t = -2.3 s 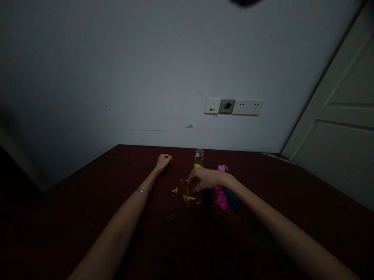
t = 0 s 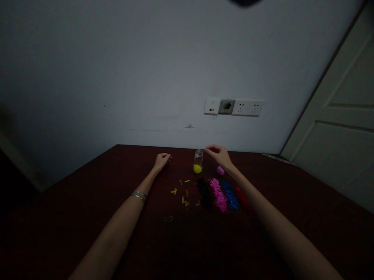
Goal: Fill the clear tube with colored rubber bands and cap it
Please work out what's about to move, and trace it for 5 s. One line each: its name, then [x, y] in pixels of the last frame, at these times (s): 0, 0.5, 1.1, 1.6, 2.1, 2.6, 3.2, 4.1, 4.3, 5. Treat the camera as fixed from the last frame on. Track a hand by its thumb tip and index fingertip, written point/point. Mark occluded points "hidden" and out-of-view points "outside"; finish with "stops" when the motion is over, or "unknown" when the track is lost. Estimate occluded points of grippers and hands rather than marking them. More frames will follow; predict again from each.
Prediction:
bunch of yellow rubber bands: hidden hidden hidden [185, 196] [183, 197] [184, 197] [187, 197] [184, 151] [192, 144] [199, 147]
left hand: [170, 155]/[171, 159] [182, 179]/[185, 178] [181, 192]/[186, 193] [167, 219]/[170, 199] [172, 204]/[172, 205] [179, 198]/[179, 190] [182, 198]/[186, 197] [185, 150]/[186, 151] [191, 144]/[192, 145] [199, 147]/[199, 147]
right hand: [205, 150]/[205, 150] [205, 200]/[199, 199] [192, 197]/[188, 200] [186, 211]/[179, 187] [185, 201]/[178, 193] [192, 185]/[187, 179] [202, 172]/[197, 169] [212, 164]/[207, 162] stops

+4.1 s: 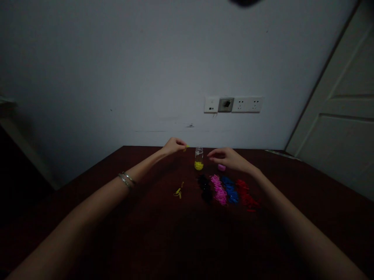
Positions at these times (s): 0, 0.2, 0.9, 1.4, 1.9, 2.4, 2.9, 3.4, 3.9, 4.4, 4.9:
bunch of yellow rubber bands: [185, 149] [192, 142] [200, 145] [200, 149] hidden hidden hidden hidden hidden hidden hidden
left hand: [186, 148]/[187, 148] [192, 142]/[192, 143] [200, 145]/[200, 144] [199, 148]/[199, 147] [193, 144]/[193, 144] [184, 163]/[185, 163] [177, 192]/[178, 189] [176, 194]/[179, 193] [176, 191]/[179, 192] [175, 192]/[178, 193] [182, 190]/[183, 191]
right hand: [211, 160]/[207, 159] [211, 160]/[207, 159] [212, 161]/[207, 159] [212, 161]/[207, 160] [211, 164]/[207, 163] [202, 173]/[199, 172] [204, 174]/[199, 174] [203, 169]/[198, 168] [188, 187]/[181, 185] [190, 187]/[181, 187] [192, 187]/[183, 185]

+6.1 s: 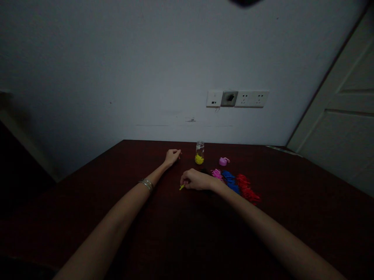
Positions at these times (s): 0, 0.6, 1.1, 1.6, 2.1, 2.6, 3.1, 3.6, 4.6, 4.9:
small cluster of yellow rubber bands: [182, 187] [184, 177] [201, 137] hidden hidden hidden hidden hidden hidden hidden
yellow rubber band: hidden [189, 187] [189, 187] [189, 187] [189, 187] [189, 187] [189, 187] [191, 188] [198, 143] hidden
left hand: [181, 150]/[181, 155] [172, 146]/[179, 153] [171, 146]/[178, 154] [171, 146]/[178, 154] [172, 146]/[178, 154] [178, 150]/[179, 155] [186, 182]/[186, 181] [185, 188]/[188, 190] [196, 141]/[197, 142] [198, 140]/[198, 140]
right hand: [188, 186]/[182, 187] [190, 177]/[184, 178] [207, 137]/[203, 137] [204, 141]/[200, 140] [202, 140]/[198, 140] [213, 147]/[210, 147] [214, 163]/[213, 163] stops

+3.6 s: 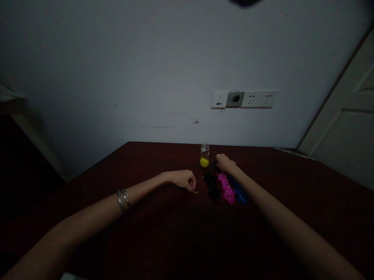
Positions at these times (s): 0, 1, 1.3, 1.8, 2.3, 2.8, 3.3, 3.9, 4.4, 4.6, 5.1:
clear plastic tube: [205, 156] [205, 156] [205, 156] [205, 156] [204, 155] [204, 155] [204, 155] [204, 155] [223, 141] [217, 146] [208, 155]
yellow rubber band: [195, 191] [203, 145] hidden hidden hidden hidden hidden hidden hidden hidden hidden
left hand: [190, 191]/[193, 194] [201, 143]/[202, 144] [202, 141]/[203, 142] [202, 148]/[202, 143] [206, 158]/[207, 152] [195, 156]/[196, 153] [188, 155]/[191, 154] [189, 157]/[191, 157] stops
right hand: [219, 165]/[216, 162] [220, 163]/[217, 163] [220, 164]/[216, 164] [219, 165]/[216, 164] [217, 154]/[215, 154] [210, 141]/[208, 143] [206, 144]/[206, 138] [203, 159]/[204, 145] [221, 143]/[226, 130] [215, 149]/[219, 135] [207, 159]/[207, 145]

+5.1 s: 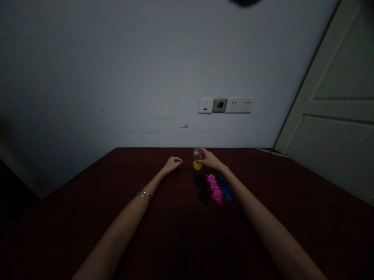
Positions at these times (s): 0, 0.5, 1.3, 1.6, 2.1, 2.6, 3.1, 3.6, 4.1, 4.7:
pinch of black rubber bands: hidden hidden hidden hidden [196, 171] [194, 149] [198, 146] [197, 148] hidden hidden
left hand: [180, 164]/[183, 163] [190, 178]/[190, 176] [199, 181]/[200, 179] [198, 181]/[200, 179] [194, 171]/[196, 171] [191, 150]/[193, 150] [195, 145]/[197, 146] [195, 146]/[198, 148] [192, 145]/[191, 148] [181, 155]/[181, 160]
right hand: [197, 162]/[197, 149] [198, 164]/[197, 149] [214, 151]/[212, 138] [214, 152]/[210, 142] [214, 152]/[210, 145] [214, 152]/[210, 146] [214, 152]/[210, 147] [213, 153]/[209, 148] [214, 158]/[210, 158] [204, 188]/[198, 180]

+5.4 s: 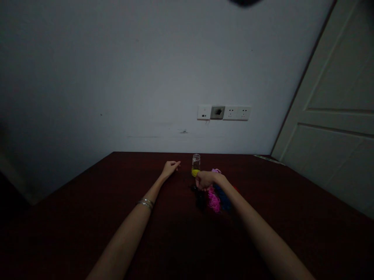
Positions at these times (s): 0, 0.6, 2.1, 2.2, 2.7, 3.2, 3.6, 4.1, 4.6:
pinch of black rubber bands: hidden [198, 183] [199, 148] [199, 149] [197, 153] hidden hidden hidden hidden
left hand: [181, 162]/[180, 167] [181, 163]/[180, 167] [181, 163]/[181, 168] [181, 163]/[181, 168] [180, 163]/[180, 168] [180, 163]/[180, 168] [183, 169]/[183, 171] [183, 180]/[184, 179] [183, 156]/[183, 157]
right hand: [202, 190]/[200, 190] [199, 183]/[199, 182] [199, 148]/[199, 149] [199, 149]/[199, 149] [198, 153]/[198, 153] [199, 155]/[199, 154] [206, 166]/[206, 165] [204, 181]/[201, 181] [206, 178]/[202, 177]

